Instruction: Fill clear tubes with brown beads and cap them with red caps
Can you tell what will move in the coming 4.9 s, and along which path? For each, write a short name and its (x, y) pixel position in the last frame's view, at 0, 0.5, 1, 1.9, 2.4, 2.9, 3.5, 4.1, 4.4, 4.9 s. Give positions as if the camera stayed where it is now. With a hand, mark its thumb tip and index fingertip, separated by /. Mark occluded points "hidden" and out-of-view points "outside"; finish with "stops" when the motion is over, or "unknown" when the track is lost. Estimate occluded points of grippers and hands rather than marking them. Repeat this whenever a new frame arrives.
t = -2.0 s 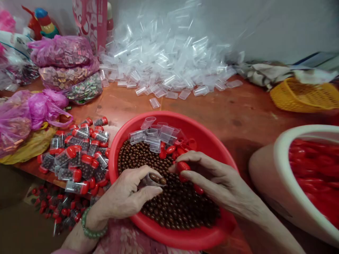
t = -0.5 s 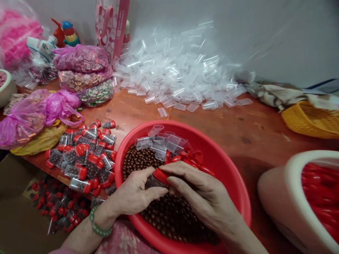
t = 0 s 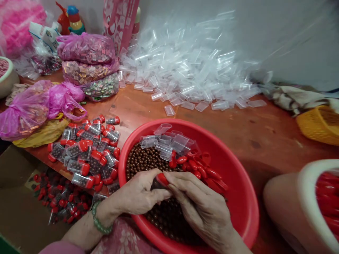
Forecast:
clear plastic tube: (158, 185) (158, 178) (158, 175) (153, 175) (160, 183) (130, 214) hidden hidden hidden hidden
red flip cap: (163, 179) (170, 175) (162, 168) (155, 167) (163, 170) (138, 206) hidden hidden hidden hidden
clear plastic tube: (166, 154) (166, 154) (166, 154) (166, 154) (166, 154) (166, 154) (162, 156) (159, 159) (156, 178) (146, 174)
left hand: (174, 194)/(169, 191) (171, 178)/(174, 179) (172, 175)/(173, 178) (169, 174)/(173, 178) (156, 152)/(173, 172) (128, 198)/(140, 186) (88, 206)/(95, 201) (144, 177)/(151, 178) (143, 175)/(149, 176) (135, 171)/(144, 155)
right hand: (172, 185)/(163, 181) (179, 180)/(179, 165) (149, 195)/(158, 156) (152, 183)/(152, 156) (156, 186)/(159, 158) (158, 184)/(150, 161) (162, 152)/(161, 144) (157, 163)/(152, 153) (163, 178)/(155, 180) (147, 182)/(140, 173)

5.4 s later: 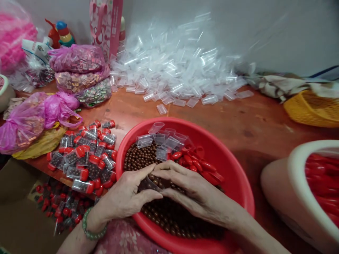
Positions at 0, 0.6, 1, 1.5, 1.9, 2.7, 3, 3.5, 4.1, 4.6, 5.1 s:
clear plastic tube: (150, 185) (156, 185) (157, 191) (154, 178) (151, 172) (166, 192) (161, 187) (160, 184) (159, 186) (158, 187) (159, 189)
red flip cap: hidden hidden hidden hidden (187, 167) (183, 181) (180, 187) (177, 174) (163, 178) (164, 179) (168, 180)
left hand: (164, 196)/(168, 165) (164, 194)/(167, 186) (164, 199)/(170, 192) (163, 187)/(165, 183) (162, 179)/(164, 171) (183, 198)/(177, 188) (181, 194)/(173, 186) (177, 191)/(177, 184) (172, 193)/(174, 190) (173, 194)/(174, 191) (174, 196)/(177, 192)
right hand: (163, 187)/(146, 174) (168, 190)/(169, 195) (194, 178)/(192, 177) (180, 156)/(175, 158) (186, 170)/(184, 167) (197, 176)/(204, 173) (179, 194)/(176, 187) (183, 174)/(175, 161) (169, 183)/(163, 182) (158, 205)/(158, 171) (166, 188)/(160, 174)

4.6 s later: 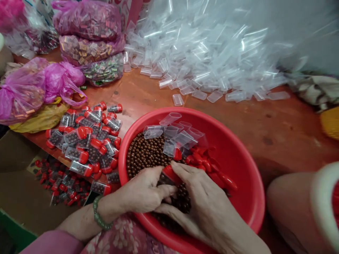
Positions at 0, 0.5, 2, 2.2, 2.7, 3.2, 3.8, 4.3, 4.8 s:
clear plastic tube: (165, 182) (167, 184) (170, 210) (175, 226) hidden hidden hidden hidden hidden
red flip cap: (172, 174) (176, 176) (172, 194) hidden hidden hidden hidden hidden hidden
clear plastic tube: (169, 149) (169, 149) (169, 149) (169, 149) (167, 150) (164, 151) (181, 147) (167, 168) (162, 170)
red flip cap: (177, 153) (177, 153) (177, 153) (177, 153) (170, 157) (162, 162) (151, 158) stops
left hand: (179, 191)/(180, 187) (181, 193)/(184, 189) (172, 177)/(180, 191) (171, 186)/(178, 201) unknown
right hand: (160, 199)/(167, 165) (173, 184)/(169, 169) (163, 206)/(170, 184) (175, 223)/(170, 207) unknown

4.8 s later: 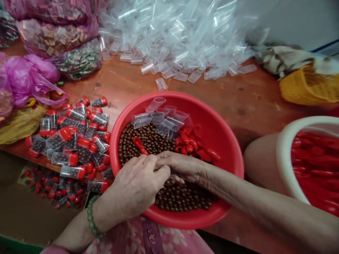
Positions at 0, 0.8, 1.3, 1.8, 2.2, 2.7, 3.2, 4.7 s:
clear plastic tube: (154, 159) (141, 169) (138, 157) (152, 158) (151, 154) (159, 158) (161, 161) (157, 159)
red flip cap: (140, 146) (140, 146) (144, 145) (156, 149) (177, 155) (188, 143) (191, 140) (183, 151)
left hand: (155, 179)/(162, 176) (153, 177)/(149, 163) (150, 166)/(146, 150) (169, 163)/(166, 157) (172, 161)/(162, 159) (174, 167)/(167, 169) (177, 169)/(163, 170) (169, 167)/(164, 166)
right hand: (152, 167)/(158, 173) (158, 154)/(155, 152) (147, 151)/(144, 150) unknown

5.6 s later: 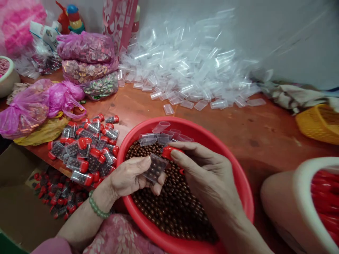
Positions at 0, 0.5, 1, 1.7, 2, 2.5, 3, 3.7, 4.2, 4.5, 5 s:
clear plastic tube: (155, 168) (153, 167) (149, 162) (151, 163) (152, 163) (152, 165) (149, 166) (147, 172) (145, 174) (146, 177) (118, 195)
red flip cap: (171, 152) (157, 152) (153, 149) (155, 149) (155, 149) (154, 152) (153, 153) (150, 159) (147, 163) (148, 167) (123, 187)
left hand: (154, 159)/(164, 172) (154, 156)/(161, 172) (150, 152)/(156, 168) (154, 154)/(162, 168) (155, 154)/(163, 169) (151, 156)/(165, 170) (151, 155)/(160, 172) (147, 145)/(165, 169) (147, 149)/(149, 166) (149, 155)/(153, 169) (120, 175)/(135, 172)
right hand: (170, 153)/(168, 145) (158, 150)/(157, 145) (139, 173)/(150, 142) (158, 154)/(152, 144) (158, 148)/(155, 143) (156, 157)/(155, 150) (141, 174)/(151, 149) (144, 175)/(146, 154) (149, 173)/(146, 159) (150, 178)/(143, 165) (150, 161)/(147, 152)

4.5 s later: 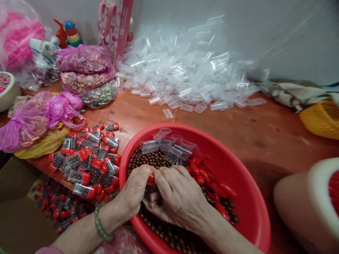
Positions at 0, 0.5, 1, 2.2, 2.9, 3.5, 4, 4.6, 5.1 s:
clear plastic tube: (151, 190) (123, 213) hidden hidden hidden hidden hidden hidden hidden
red flip cap: (152, 179) (127, 203) hidden hidden hidden hidden hidden hidden hidden
clear plastic tube: hidden hidden hidden (159, 186) (168, 188) (181, 191) (172, 184) (172, 186) (169, 185)
red flip cap: hidden hidden hidden hidden (194, 174) (209, 183) (196, 186) (196, 191) (204, 186)
left hand: (153, 167)/(157, 181) (124, 190)/(139, 185) (74, 209)/(75, 205) (169, 194)/(172, 174) (177, 194)/(178, 190) (195, 200)/(194, 191) (190, 192)/(186, 183) (188, 197)/(188, 193) (180, 196)/(184, 192)
right hand: (156, 190)/(148, 177) (154, 171)/(150, 162) (155, 156)/(151, 156) (187, 186)/(173, 179) (202, 177)/(194, 180) (230, 179)/(216, 172) (206, 195)/(194, 178) (200, 194)/(187, 179) (202, 191)/(202, 181)

